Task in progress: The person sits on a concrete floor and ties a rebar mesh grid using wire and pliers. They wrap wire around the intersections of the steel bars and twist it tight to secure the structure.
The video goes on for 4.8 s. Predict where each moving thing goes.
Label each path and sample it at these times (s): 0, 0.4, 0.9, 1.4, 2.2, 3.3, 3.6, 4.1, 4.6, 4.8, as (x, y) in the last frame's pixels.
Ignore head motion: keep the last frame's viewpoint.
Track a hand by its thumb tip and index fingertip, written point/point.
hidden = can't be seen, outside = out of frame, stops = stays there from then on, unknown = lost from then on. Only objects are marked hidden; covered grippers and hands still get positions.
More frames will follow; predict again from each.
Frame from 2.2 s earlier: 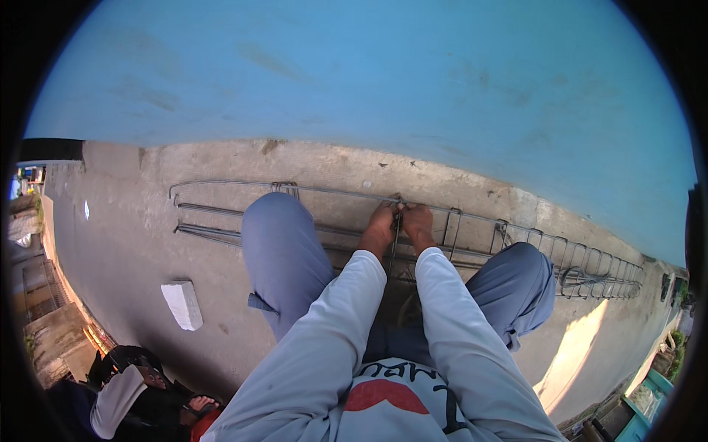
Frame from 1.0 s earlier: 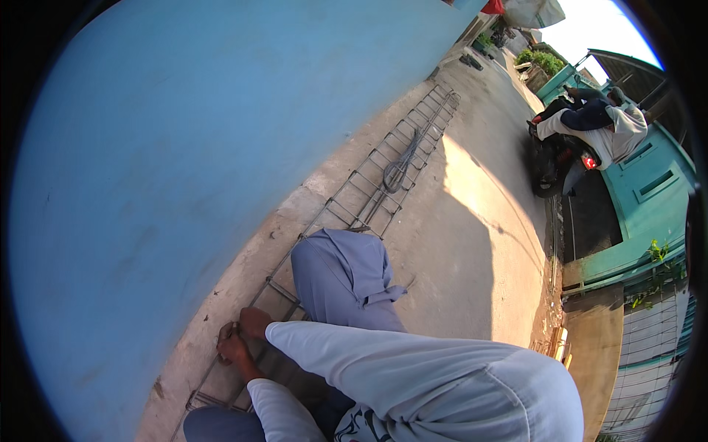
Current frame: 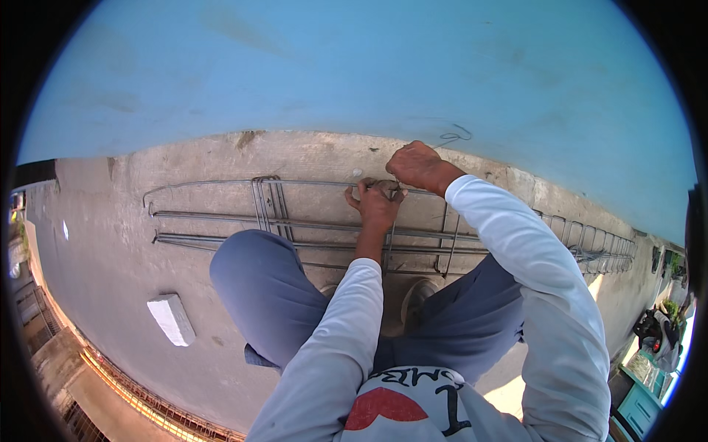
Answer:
metal pliers with red and black handles: (506, 239) (506, 239) (506, 239) (506, 239) (516, 235) (447, 169) (448, 166) (449, 163) (457, 179) (461, 177)
thin bent piece of tie wire: (448, 139) (449, 138) (409, 153) (448, 154) (448, 154) (451, 134) (450, 131) (437, 125) (440, 133) (462, 152)
left hand: (401, 192)/(396, 189) (400, 189)/(394, 187) (397, 190)/(393, 187) (391, 189)/(386, 184) (392, 211)/(385, 210) (403, 210)/(402, 211) stops
right hand: (402, 169)/(403, 172) (401, 169)/(400, 169) (398, 181)/(404, 187) (518, 192)/(503, 193) (517, 267)/(515, 255) (469, 166)/(436, 159) (467, 162)/(433, 158) (460, 159)/(449, 147) (438, 177)/(462, 192) (439, 180)/(459, 185)

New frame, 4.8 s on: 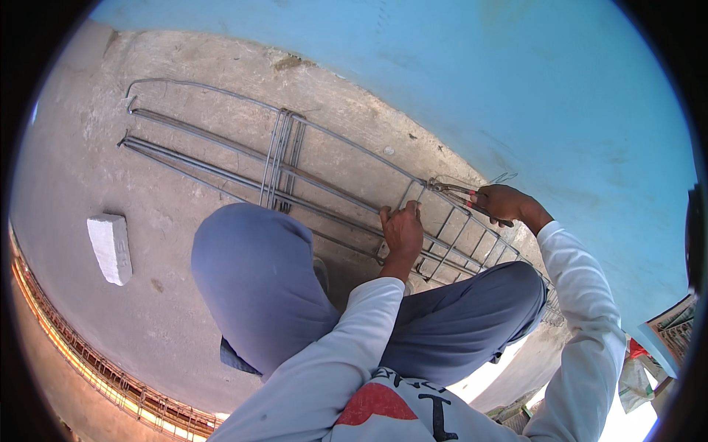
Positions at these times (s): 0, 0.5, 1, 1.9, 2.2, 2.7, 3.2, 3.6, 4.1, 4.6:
metal pliers with red and black handles: (465, 196) (460, 181) (462, 195) (463, 195) (458, 181) (461, 192) (458, 193) (463, 191) (465, 200) (467, 194)
thin bent piece of tie wire: (494, 180) (490, 160) (478, 225) (472, 218) (466, 212) (485, 175) (484, 161) (488, 162) (497, 176) (501, 177)
left hand: (414, 210)/(413, 210) (415, 208)/(413, 208) (414, 210)/(412, 210) (416, 209)/(413, 208) (415, 209)/(413, 208) (414, 210)/(412, 210) (416, 209)/(413, 209) (437, 194)/(424, 195) (429, 168)/(443, 169) (432, 168)/(448, 177)
right hand: (468, 195)/(478, 206) (485, 187)/(481, 171) (482, 211)/(483, 206) (478, 213)/(480, 198) (478, 189)/(477, 169) (479, 208)/(485, 188) (469, 202)/(491, 206) (467, 189)/(491, 211) (471, 185)/(482, 220) (495, 207)/(501, 188)

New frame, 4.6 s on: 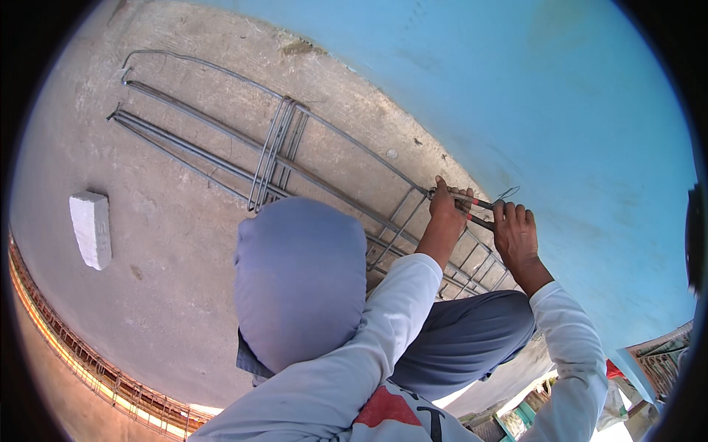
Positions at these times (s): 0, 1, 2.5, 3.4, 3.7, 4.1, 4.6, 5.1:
thin bent piece of tie wire: (503, 194) (485, 247) (464, 228) (492, 199) (499, 209) (465, 233) (476, 195) (379, 153)
left hand: (433, 177)/(449, 187) (439, 179)/(450, 190) (438, 185)/(451, 192) (440, 183)/(455, 191) (442, 187)/(452, 193) (444, 196)/(451, 203) (475, 189)/(478, 201) (389, 151)/(402, 152)
right hand: (495, 224)/(503, 206) (488, 229)/(498, 232) (480, 213)/(485, 215) (478, 228)/(490, 241) (477, 233)/(483, 235) (484, 230)/(477, 228) (487, 182)/(470, 185) (377, 117)/(371, 141)

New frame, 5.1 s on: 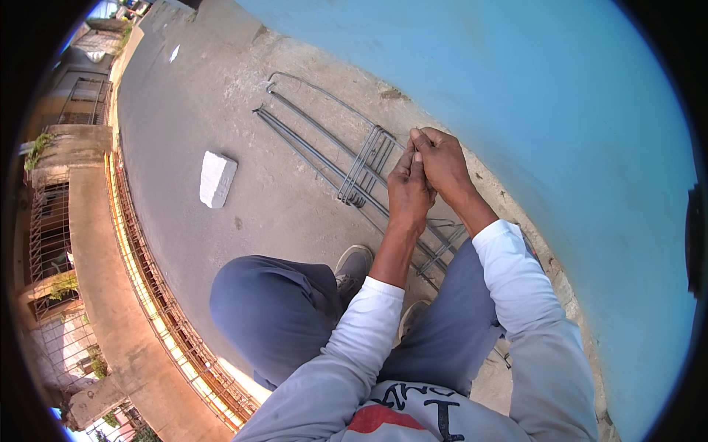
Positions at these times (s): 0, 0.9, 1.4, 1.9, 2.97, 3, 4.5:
thin bent piece of tie wire: (418, 155) (465, 160) (479, 168) (491, 206) (385, 285) (385, 285) (388, 280)
left hand: (421, 152)/(434, 157) (465, 177)/(464, 185) (478, 180)/(478, 197) (441, 225)/(434, 220) (418, 268)/(415, 259) stops
right hand: (416, 131)/(416, 149) (493, 105)/(483, 114) (499, 121)/(494, 118) (486, 213)/(482, 213) (418, 274)/(420, 270) stops

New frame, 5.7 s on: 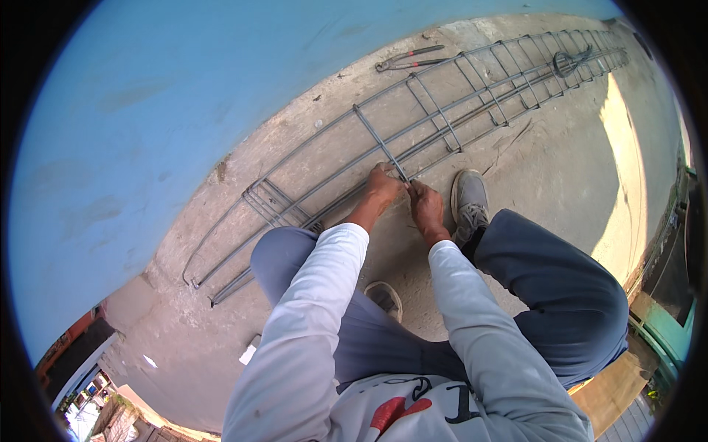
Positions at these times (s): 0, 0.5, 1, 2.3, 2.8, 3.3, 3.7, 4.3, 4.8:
metal pliers with red and black handles: (409, 59) (409, 59) (409, 59) (409, 59) (409, 59) (408, 61) (408, 62) (362, 52) (427, 165)
thin bent piece of tie wire: (410, 186) (408, 185) (411, 186) (428, 222) (433, 217) stops
left hand: (404, 183)/(392, 169) (401, 169)/(395, 174) (406, 178)/(404, 178) (411, 184)/(405, 174) (384, 168)/(378, 159) (373, 202)/(371, 194) (365, 203)/(364, 198) (368, 85)/(342, 70) (422, 147)/(423, 160)
right hand: (408, 184)/(414, 189) (412, 185)/(416, 187) (412, 186)/(412, 186) (420, 194)/(416, 198) (434, 82)/(434, 81) (403, 58)/(398, 51) (410, 55)/(408, 54) (382, 29)/(367, 23) (420, 177)/(419, 151)

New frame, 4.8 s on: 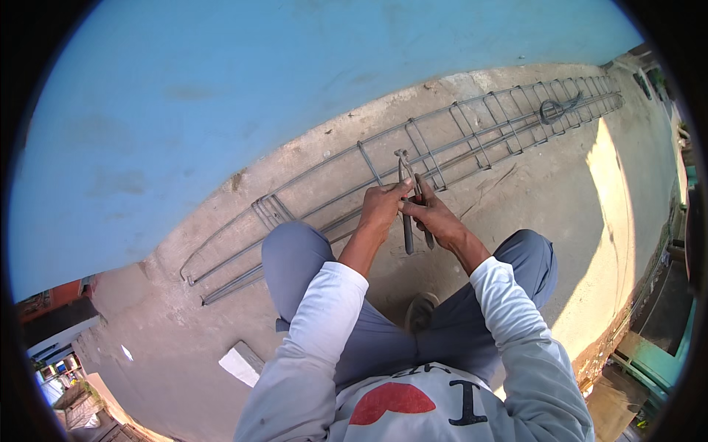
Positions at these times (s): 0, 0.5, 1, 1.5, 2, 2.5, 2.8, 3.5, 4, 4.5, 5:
metal pliers with red and black handles: (410, 194) (433, 207) (429, 212) (421, 229) (417, 239) (432, 234) (422, 240) (420, 246) (417, 242) (427, 242) (417, 242)
thin bent piece of tie wire: (413, 242) (413, 242) (411, 241) (405, 237) (405, 225) (421, 208) (404, 206) (412, 209) hidden hidden hidden
left hand: (407, 178)/(409, 190) (393, 191)/(383, 198) (400, 197)/(391, 202) (401, 197)/(393, 201) (397, 207)/(404, 219) (420, 205)/(426, 213) (419, 204)/(425, 212) (425, 220)/(426, 221) (423, 222)/(423, 222) (428, 221)/(429, 225) (418, 214)/(423, 226)
right hand: (402, 202)/(406, 183) (445, 219)/(435, 202) (429, 217)/(428, 209) (425, 241)/(432, 239) (416, 235)/(414, 247) (435, 251)/(446, 246) (426, 247)/(428, 261) (425, 272)/(436, 257) (419, 267)/(430, 258) (424, 263)/(436, 255) (414, 255)/(415, 263)

